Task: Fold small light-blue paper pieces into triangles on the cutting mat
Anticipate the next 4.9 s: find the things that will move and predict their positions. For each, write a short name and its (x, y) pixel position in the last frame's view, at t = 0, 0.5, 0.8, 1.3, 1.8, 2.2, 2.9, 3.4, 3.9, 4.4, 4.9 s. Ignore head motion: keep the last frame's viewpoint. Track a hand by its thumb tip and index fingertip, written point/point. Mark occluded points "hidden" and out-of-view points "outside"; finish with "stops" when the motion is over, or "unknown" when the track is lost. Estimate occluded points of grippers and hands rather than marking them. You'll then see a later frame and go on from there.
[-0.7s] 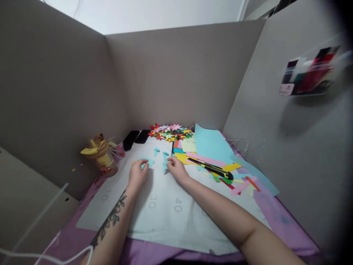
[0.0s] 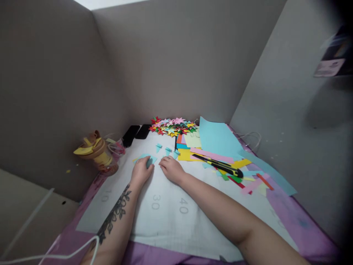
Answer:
left hand: (153, 165)/(151, 157) (152, 165)/(148, 155) (152, 165)/(148, 155) (152, 165)/(148, 155) (148, 162)/(145, 154) (148, 162)/(144, 153) (150, 159)/(148, 157) (150, 160)/(149, 156) (148, 161)/(149, 157) (148, 160)/(147, 154) (147, 159)/(146, 154)
right hand: (162, 166)/(159, 166) (160, 170)/(156, 166) (159, 171)/(155, 167) (159, 171)/(155, 169) (157, 171)/(154, 169) (157, 171)/(154, 169) (164, 160)/(163, 157) (165, 162)/(162, 155) (162, 165)/(159, 155) (157, 171)/(158, 154) (157, 172)/(156, 159)

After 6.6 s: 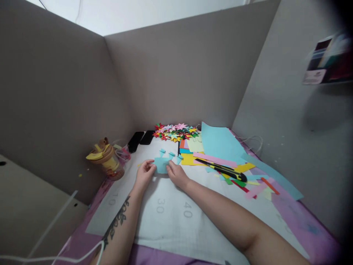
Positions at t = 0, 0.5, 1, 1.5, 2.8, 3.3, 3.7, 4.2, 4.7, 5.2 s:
light-blue paper square: (162, 166) (164, 164) (160, 168) (161, 170) (176, 187) stops
left hand: (156, 165)/(154, 162) (144, 164)/(141, 161) (157, 167)/(154, 162) (158, 169)/(156, 164) (171, 192)/(177, 188) stops
right hand: (167, 167)/(168, 170) (170, 164)/(172, 169) (170, 165)/(166, 161) (172, 170)/(165, 169) (182, 193)/(174, 186) (182, 191)/(175, 188) (182, 190)/(176, 189) (183, 190)/(178, 190) stops

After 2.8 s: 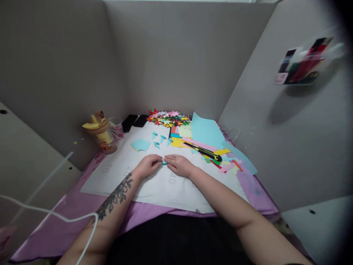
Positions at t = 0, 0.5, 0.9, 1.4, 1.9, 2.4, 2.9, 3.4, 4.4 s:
left hand: (160, 164)/(165, 162) (158, 163)/(164, 163) (159, 163)/(163, 164) (159, 163)/(163, 164) (160, 163)/(163, 164) (160, 163)/(163, 164) (160, 164)/(165, 166) (158, 163)/(163, 167) (154, 169)/(164, 168)
right hand: (169, 166)/(162, 160) (169, 165)/(163, 162) (169, 164)/(164, 163) (170, 164)/(165, 164) (170, 163)/(165, 164) (169, 164)/(166, 165) (170, 164)/(166, 166) (168, 165)/(163, 162) (169, 163)/(170, 162)

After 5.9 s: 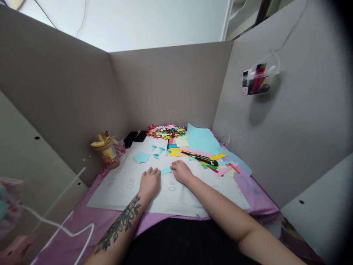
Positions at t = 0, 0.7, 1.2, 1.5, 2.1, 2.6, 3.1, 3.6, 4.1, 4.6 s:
left hand: (156, 177)/(161, 172) (160, 170)/(162, 164) (164, 173)/(163, 168) (164, 173)/(163, 168) (165, 174)/(164, 167) (164, 173)/(164, 168) (158, 167)/(159, 161) (161, 172)/(166, 172) (161, 176)/(167, 176) (160, 176)/(167, 176)
right hand: (174, 169)/(169, 170) (176, 169)/(171, 171) (173, 169)/(168, 170) (175, 169)/(169, 171) (174, 169)/(169, 170) (174, 169)/(167, 168) (165, 171)/(162, 172) (173, 168)/(168, 170) (170, 171)/(168, 174) (171, 171)/(170, 173)

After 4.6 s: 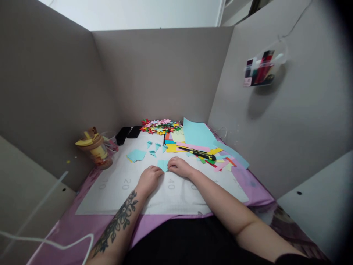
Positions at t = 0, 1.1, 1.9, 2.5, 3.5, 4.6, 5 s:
left hand: (157, 175)/(165, 174) (160, 176)/(166, 174) (160, 176)/(166, 174) (160, 177)/(165, 176) (155, 170)/(160, 169) (160, 168)/(157, 172) (161, 168)/(157, 172)
right hand: (169, 169)/(168, 170) (166, 165)/(167, 166) (165, 165)/(166, 166) (169, 161)/(169, 159) (167, 169)/(163, 171) (170, 172)/(163, 172) (169, 173)/(164, 175)

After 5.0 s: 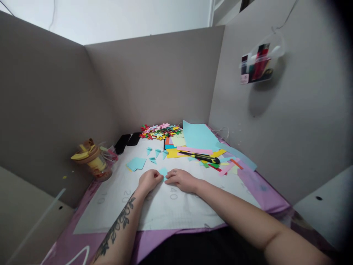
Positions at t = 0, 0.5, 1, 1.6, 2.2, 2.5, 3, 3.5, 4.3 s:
left hand: (162, 176)/(159, 181) (161, 176)/(159, 177) (158, 177)/(159, 176) (156, 177)/(159, 175) (159, 169)/(160, 168) (162, 175)/(160, 173) (158, 172)/(160, 169) (157, 180)/(163, 176) (166, 190)/(170, 189)
right hand: (171, 182)/(165, 185) (171, 183)/(161, 183) (171, 181)/(166, 185) (174, 179)/(163, 179) (170, 171)/(169, 164) (169, 172)/(165, 166) (163, 173)/(159, 171) (166, 175)/(166, 178) (169, 178)/(168, 181)

